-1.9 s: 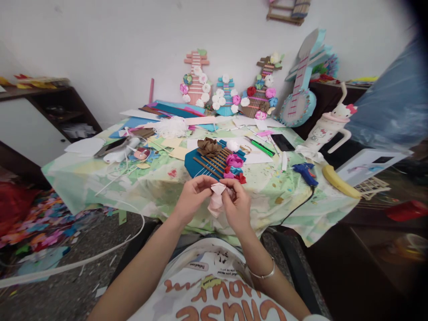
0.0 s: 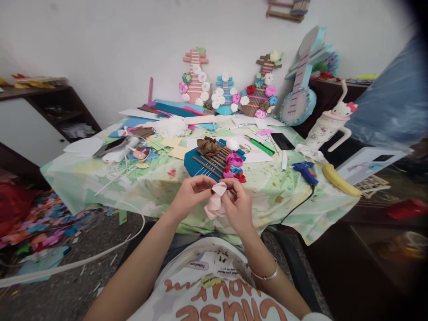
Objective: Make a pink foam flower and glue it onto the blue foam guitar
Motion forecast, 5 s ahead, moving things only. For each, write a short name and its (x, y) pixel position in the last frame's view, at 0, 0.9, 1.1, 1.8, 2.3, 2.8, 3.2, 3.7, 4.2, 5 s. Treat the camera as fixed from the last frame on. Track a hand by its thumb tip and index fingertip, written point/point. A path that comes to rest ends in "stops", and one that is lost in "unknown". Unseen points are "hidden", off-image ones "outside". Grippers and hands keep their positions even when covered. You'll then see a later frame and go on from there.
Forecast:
pale pink foam flower: (215, 201) (215, 201) (214, 204) (215, 192) (212, 195) (209, 190) (209, 191) (211, 196) (214, 203) (215, 199)
left hand: (218, 191)/(217, 186) (217, 191)/(215, 191) (215, 191)/(215, 190) (218, 199)/(216, 176) (217, 203)/(222, 191) (213, 190)/(212, 184) (213, 187)/(209, 184) (213, 193)/(214, 185) (216, 196)/(214, 191) (212, 191)/(210, 184)
right hand: (222, 190)/(220, 184) (223, 192)/(218, 189) (219, 192)/(218, 189) (224, 188)/(223, 182) (221, 194)/(212, 189) (218, 197)/(216, 180) (219, 193)/(218, 180) (222, 191)/(216, 187) (217, 197)/(218, 191) (220, 193)/(221, 191)

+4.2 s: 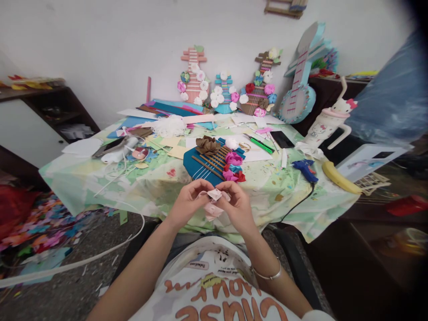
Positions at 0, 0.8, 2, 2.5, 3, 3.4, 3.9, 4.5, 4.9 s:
left hand: (215, 196)/(213, 191) (212, 190)/(209, 183) (213, 195)/(214, 192) (206, 187)/(206, 187) (213, 195)/(217, 188) (212, 195)/(215, 193) (214, 194)/(211, 192) (214, 192)/(218, 188) (215, 189)/(214, 186)
right hand: (217, 196)/(218, 190) (220, 192)/(220, 190) (220, 199)/(212, 201) (217, 194)/(219, 183) (218, 196)/(215, 196) (217, 199)/(215, 197) (221, 197)/(218, 198) (221, 199)/(210, 199) (227, 194)/(226, 185)

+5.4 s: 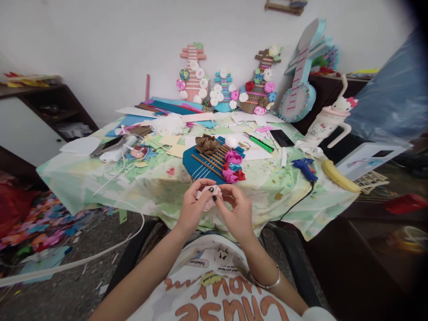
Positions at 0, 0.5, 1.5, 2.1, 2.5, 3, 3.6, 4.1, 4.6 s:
pale pink foam flower: (209, 195) (211, 200) (214, 207) (213, 205) (214, 205) (215, 204) (216, 204) (215, 205) (213, 198)
left hand: (213, 189)/(214, 184) (208, 199)/(213, 183) (208, 198)/(218, 198) (212, 194)/(214, 194) (213, 195)/(214, 186) (212, 194)/(216, 186) (213, 195)/(216, 195) (212, 195)/(215, 190) (218, 207)/(219, 188)

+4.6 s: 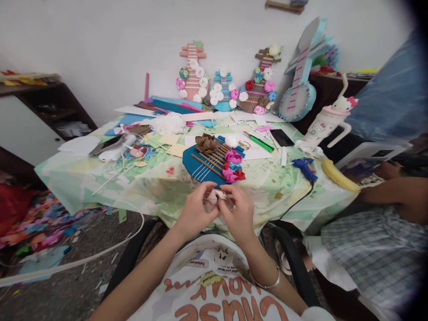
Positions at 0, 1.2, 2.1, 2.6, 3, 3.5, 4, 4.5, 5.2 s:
pale pink foam flower: (213, 198) (212, 194) (207, 195) (207, 195) (210, 185) (210, 184) (208, 181) (209, 182) (209, 179)
left hand: (218, 206)/(219, 188) (215, 201)/(214, 182) (211, 203)/(214, 183) (211, 199)/(216, 186) (214, 190)/(218, 176) (217, 188)/(216, 173) (217, 189)/(212, 170) (215, 188)/(211, 174) (210, 184)/(213, 170)
right hand: (224, 198)/(219, 190) (220, 195)/(222, 182) (218, 202)/(211, 193) (211, 206)/(207, 193) (207, 196)/(209, 186) (211, 194)/(208, 191) (213, 188)/(215, 177) (207, 195)/(215, 184) (214, 189)/(212, 185)

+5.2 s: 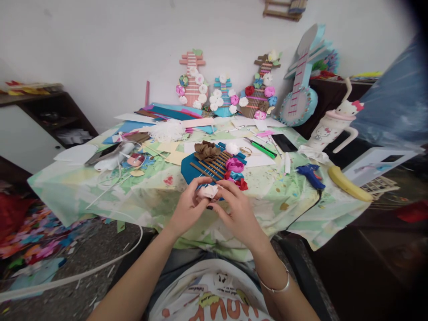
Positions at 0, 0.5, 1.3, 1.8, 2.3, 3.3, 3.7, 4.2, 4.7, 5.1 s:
pale pink foam flower: (209, 192) (208, 192) (209, 196) (208, 193) (212, 183) (214, 191) (210, 195) (213, 215) (214, 218) (216, 217)
blue hot glue gun: (311, 175) (311, 175) (311, 175) (311, 175) (310, 172) (336, 161) (338, 189) (288, 209) (266, 222) (265, 219)
left hand: (209, 197)/(212, 181) (208, 195)/(210, 190) (215, 195)/(215, 185) (210, 192)/(207, 182) (214, 187)/(211, 180) (214, 190)/(213, 183) (208, 197)/(212, 189) (208, 213)/(217, 212) (209, 219)/(221, 209) (210, 219)/(225, 204)
right hand: (213, 204)/(211, 199) (219, 205)/(209, 202) (223, 209)/(216, 202) (301, 180)/(301, 174) (305, 177)/(314, 174) (331, 172)/(339, 167) (317, 197)/(319, 190) (280, 218)/(266, 221) (262, 239)/(255, 230) (260, 235)/(254, 232)

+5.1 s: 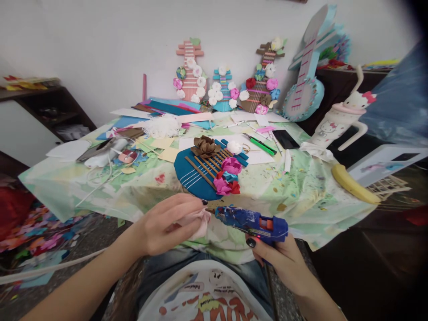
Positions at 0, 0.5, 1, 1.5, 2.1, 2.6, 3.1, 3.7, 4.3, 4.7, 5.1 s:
pale pink foam flower: (199, 222) (197, 222) (200, 221) (201, 188) (205, 189) (209, 188) (209, 189) (203, 187) (203, 186) (202, 180) (207, 156)
blue hot glue gun: (255, 225) (252, 222) (253, 222) (285, 217) (307, 216) (307, 217) (306, 217) (304, 216) (305, 217) (278, 193) (350, 180)
dark blue foam guitar with flowers: (207, 168) (207, 168) (207, 168) (207, 168) (207, 168) (207, 168) (207, 168) (207, 168) (207, 168) (212, 165) (220, 153)
left hand: (193, 223)/(208, 208) (191, 223)/(207, 207) (195, 224)/(207, 206) (199, 190)/(199, 184) (202, 188)/(201, 180) (207, 185)/(205, 189) (201, 205)/(209, 192) (198, 195)/(203, 192) (199, 193)/(206, 189) (195, 187)/(202, 183) (205, 164)/(208, 159)
right hand: (250, 242)/(243, 237) (249, 240)/(245, 241) (248, 240)/(244, 240) (271, 227)/(262, 226) (285, 225)/(276, 221) (285, 225)/(276, 222) (285, 225)/(276, 223) (284, 226)/(274, 223) (285, 226)/(275, 224) (263, 201)/(257, 205) (320, 186)/(309, 185)

